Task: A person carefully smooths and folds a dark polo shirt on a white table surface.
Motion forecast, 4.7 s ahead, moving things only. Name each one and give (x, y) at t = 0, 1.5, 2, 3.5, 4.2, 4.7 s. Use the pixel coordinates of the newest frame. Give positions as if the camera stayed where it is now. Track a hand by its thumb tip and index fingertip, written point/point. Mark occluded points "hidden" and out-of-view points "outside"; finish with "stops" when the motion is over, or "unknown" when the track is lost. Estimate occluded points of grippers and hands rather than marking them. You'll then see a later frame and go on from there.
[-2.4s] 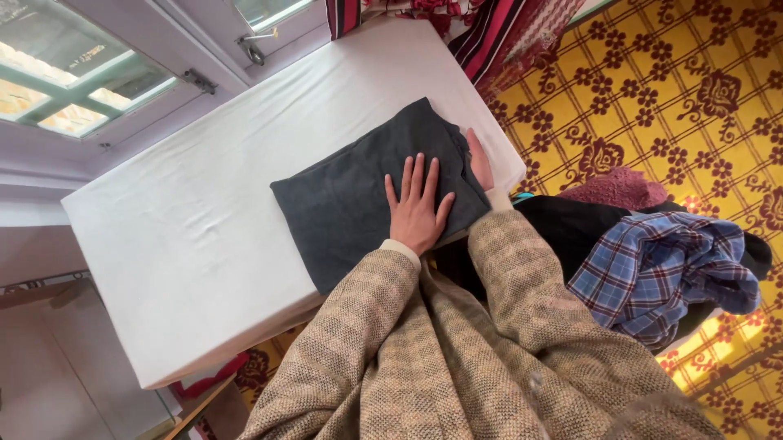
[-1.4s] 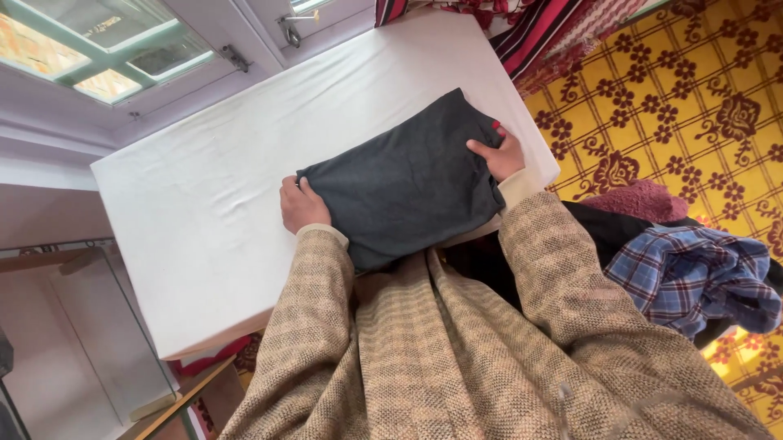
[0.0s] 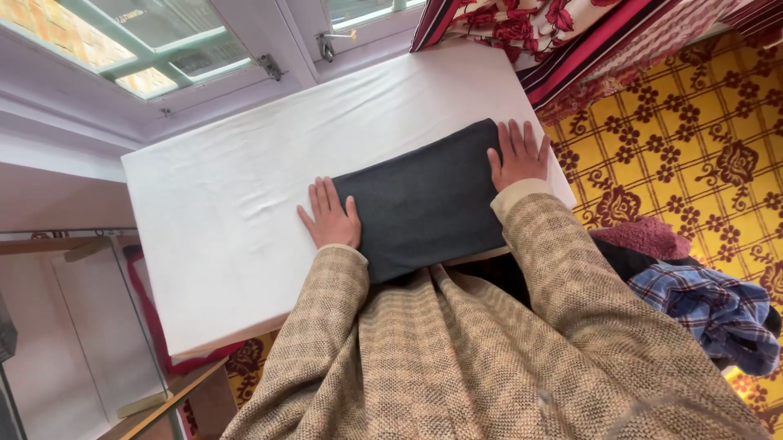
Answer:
dark polo shirt: (422, 202) (419, 208) (388, 148) (349, 195) (356, 194) (361, 193)
left hand: (353, 198)/(331, 179) (367, 274)/(356, 263) (302, 154)/(294, 149) (342, 283)/(335, 277) (300, 198)/(285, 186) (286, 135)/(282, 139)
right hand: (484, 152)/(494, 124) (343, 189)/(333, 184) (425, 30)/(415, 15) (403, 269)/(406, 254) (406, 157)/(415, 134) (375, 98)/(384, 99)

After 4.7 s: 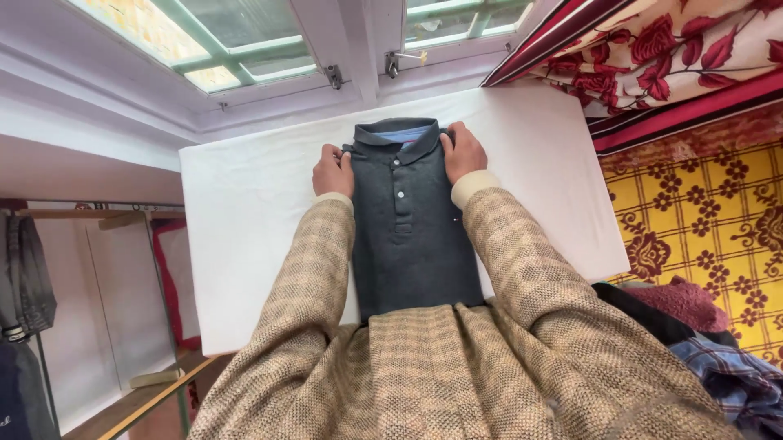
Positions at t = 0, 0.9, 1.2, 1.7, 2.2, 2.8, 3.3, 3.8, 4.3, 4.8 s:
dark polo shirt: (410, 222) (408, 203) (408, 207) (408, 207) (410, 207) (406, 207) (407, 207) (405, 209) stops
left hand: (346, 155)/(340, 158) (336, 150)/(334, 166) (365, 172)/(357, 164) (359, 187)/(335, 170) (351, 189)/(343, 202) (347, 146)/(341, 132) (362, 152)/(370, 149) (358, 152)/(360, 139) (349, 141)/(357, 130) (392, 177)/(385, 142)
right hand: (443, 133)/(450, 134) (457, 128)/(466, 122) (440, 149)/(449, 129) (460, 171)/(478, 149) (458, 172)/(468, 183) (444, 127)/(449, 115) (403, 146)/(404, 135) (371, 153)/(376, 138) (375, 157)/(378, 147) (384, 178)/(395, 135)

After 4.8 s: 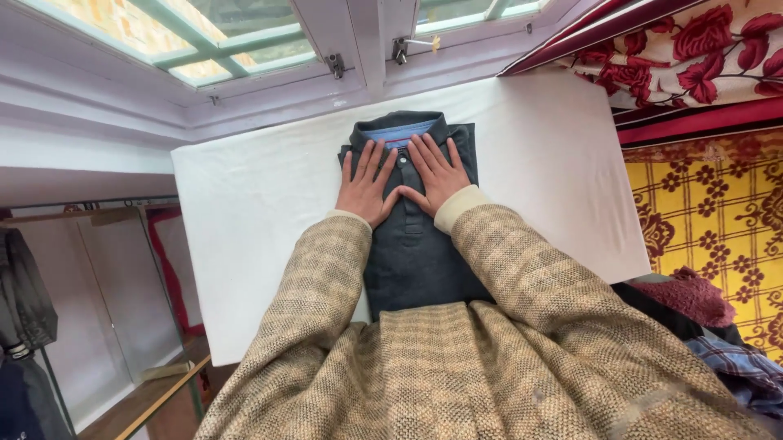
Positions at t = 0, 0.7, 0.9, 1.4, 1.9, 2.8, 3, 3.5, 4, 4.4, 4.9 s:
dark polo shirt: (414, 218) (414, 218) (414, 218) (414, 218) (417, 217) (417, 219) (418, 222) (405, 157) (408, 238) (408, 235) (407, 202)
left hand: (403, 185)/(395, 147) (418, 258)/(410, 212) (398, 264)/(388, 225) (378, 278)/(359, 251) (356, 161)/(335, 142) (375, 162)/(370, 143) (369, 165)/(367, 143) (330, 142)/(335, 123) (352, 280)/(360, 265) (364, 285)/(371, 268) (358, 191)/(351, 179)
right hand: (395, 188)/(407, 141) (415, 262)/(411, 212) (443, 265)/(438, 222) (474, 290)/(476, 251) (450, 146)/(476, 124) (435, 150)/(433, 129) (446, 150)/(443, 133) (488, 115)/(474, 88) (470, 259)/(460, 244) (456, 271)/(447, 260) (449, 183)/(452, 152)

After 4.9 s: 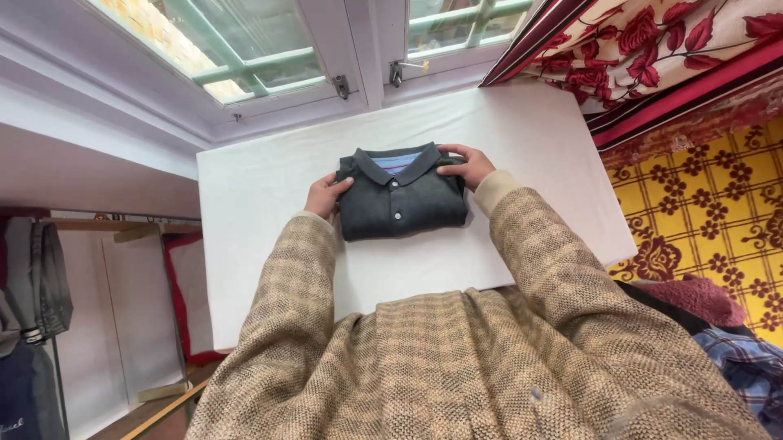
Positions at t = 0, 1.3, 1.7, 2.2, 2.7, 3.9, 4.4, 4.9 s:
dark polo shirt: (401, 193) (401, 185) (398, 187) (401, 186) (401, 186) (396, 215) (389, 223) (340, 263)
left hand: (357, 181)/(352, 173) (354, 178)/(348, 171) (359, 205)/(343, 196) (414, 226)/(399, 191) (353, 208)/(325, 197) (361, 227)/(349, 226) (365, 240)/(348, 227) (322, 304)/(291, 277)
right hand: (437, 171)/(439, 146) (443, 166)/(467, 131) (444, 183)/(465, 152) (399, 215)/(405, 179) (451, 195)/(472, 170) (432, 189)/(443, 186) (412, 210)/(420, 187) (365, 236)/(360, 214)

